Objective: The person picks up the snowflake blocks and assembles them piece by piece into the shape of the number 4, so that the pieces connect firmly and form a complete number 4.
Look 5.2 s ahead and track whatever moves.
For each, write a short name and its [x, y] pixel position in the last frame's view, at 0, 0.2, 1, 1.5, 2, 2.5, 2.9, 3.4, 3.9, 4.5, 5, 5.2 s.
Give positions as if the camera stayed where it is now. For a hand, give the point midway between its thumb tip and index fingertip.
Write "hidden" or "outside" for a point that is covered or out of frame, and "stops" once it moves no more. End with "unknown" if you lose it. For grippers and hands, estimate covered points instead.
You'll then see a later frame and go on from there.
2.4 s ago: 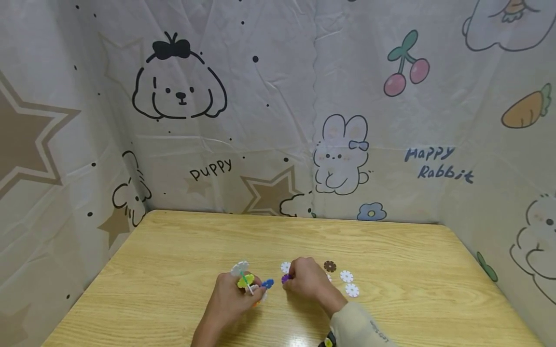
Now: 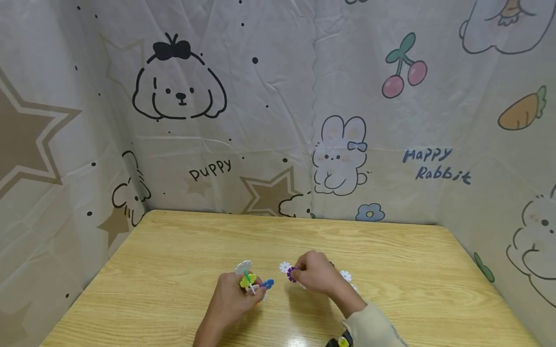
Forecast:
purple snowflake block: [293, 275] [290, 273] [279, 273] [276, 273] [274, 271] [276, 274] [276, 275] [275, 275] [275, 274] [271, 272] stops
right hand: [292, 274] [289, 273] [278, 273] [276, 273] [273, 269] [276, 275] [277, 276] [277, 276] [276, 276] [287, 266] [291, 263] [290, 263]

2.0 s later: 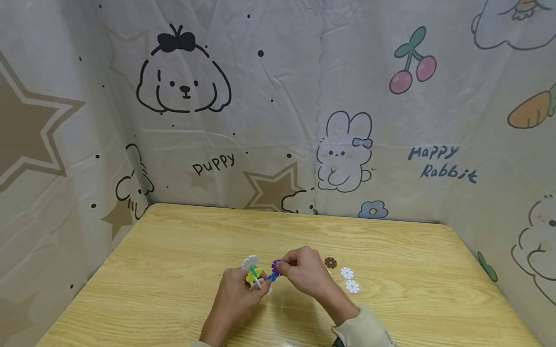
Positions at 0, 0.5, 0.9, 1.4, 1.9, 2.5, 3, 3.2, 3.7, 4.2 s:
right hand: [276, 265] [279, 271] [280, 272] [280, 272] [279, 272] [290, 262] [293, 259] [292, 259] [290, 256] [287, 262]

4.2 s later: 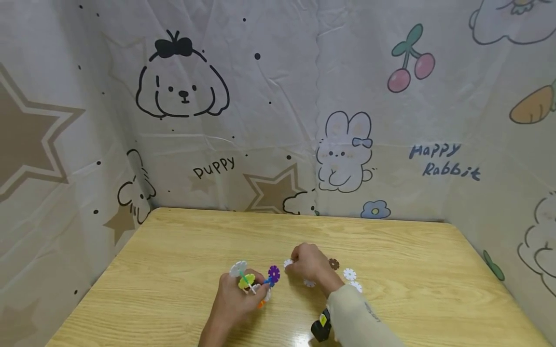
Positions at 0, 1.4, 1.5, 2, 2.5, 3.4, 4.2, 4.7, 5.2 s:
purple snowflake block: [274, 274] [274, 274] [274, 274] [278, 275] [281, 277] [284, 279] [284, 280] [285, 280] [279, 282]
left hand: [266, 281] [267, 283] [267, 283] [271, 283] [274, 284] [275, 284] [278, 286] [279, 275] [277, 268]

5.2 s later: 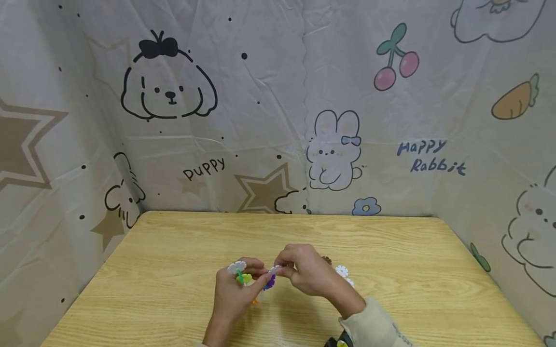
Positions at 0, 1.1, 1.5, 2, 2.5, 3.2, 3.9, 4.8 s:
purple snowflake block: [270, 281] [266, 282] [262, 283] [258, 283] [258, 284] [258, 284] [260, 283] [267, 284]
white snowflake block: [275, 270] [272, 270] [268, 271] [264, 271] [264, 271] [264, 271] [266, 271] [272, 272]
white snowflake block: [300, 280] [300, 280] [300, 280] [300, 280] [299, 279] [300, 278] [303, 279] [304, 267]
right hand: [275, 268] [275, 267] [288, 268] [298, 269] [300, 277] [301, 277] [303, 277] [306, 266]

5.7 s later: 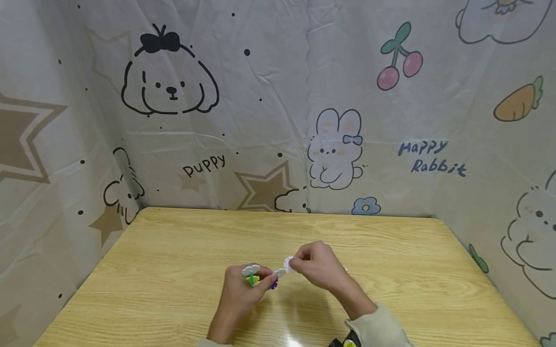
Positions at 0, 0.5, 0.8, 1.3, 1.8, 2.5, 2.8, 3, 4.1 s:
purple snowflake block: [275, 284] [274, 285] [273, 286] [272, 285] [270, 282] [263, 282] stops
white snowflake block: [280, 273] [279, 274] [279, 274] [278, 274] [275, 271] [267, 269] stops
white snowflake block: [289, 265] [287, 267] [286, 268] [285, 268] [282, 264] [274, 261] stops
left hand: [276, 274] [277, 274] [276, 275] [275, 274] [274, 271] [266, 268] stops

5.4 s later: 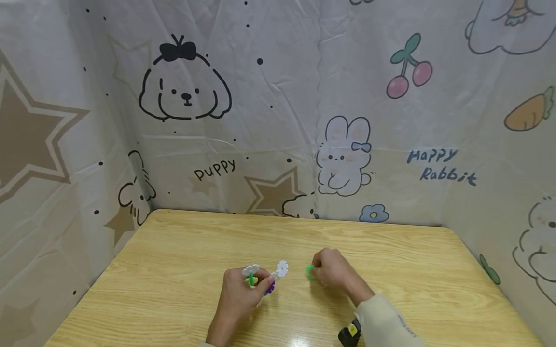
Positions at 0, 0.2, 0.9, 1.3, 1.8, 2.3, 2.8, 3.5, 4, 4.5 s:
white snowflake block: [275, 275] [275, 276] [281, 277] stops
white snowflake block: [282, 268] [283, 269] [288, 271] stops
green snowflake block: [310, 271] [311, 268] [306, 261] [303, 261] [299, 262] stops
right hand: [309, 270] [309, 267] [305, 261] [302, 260] [299, 262] [297, 262] [298, 263] [304, 262] [314, 263] [323, 268]

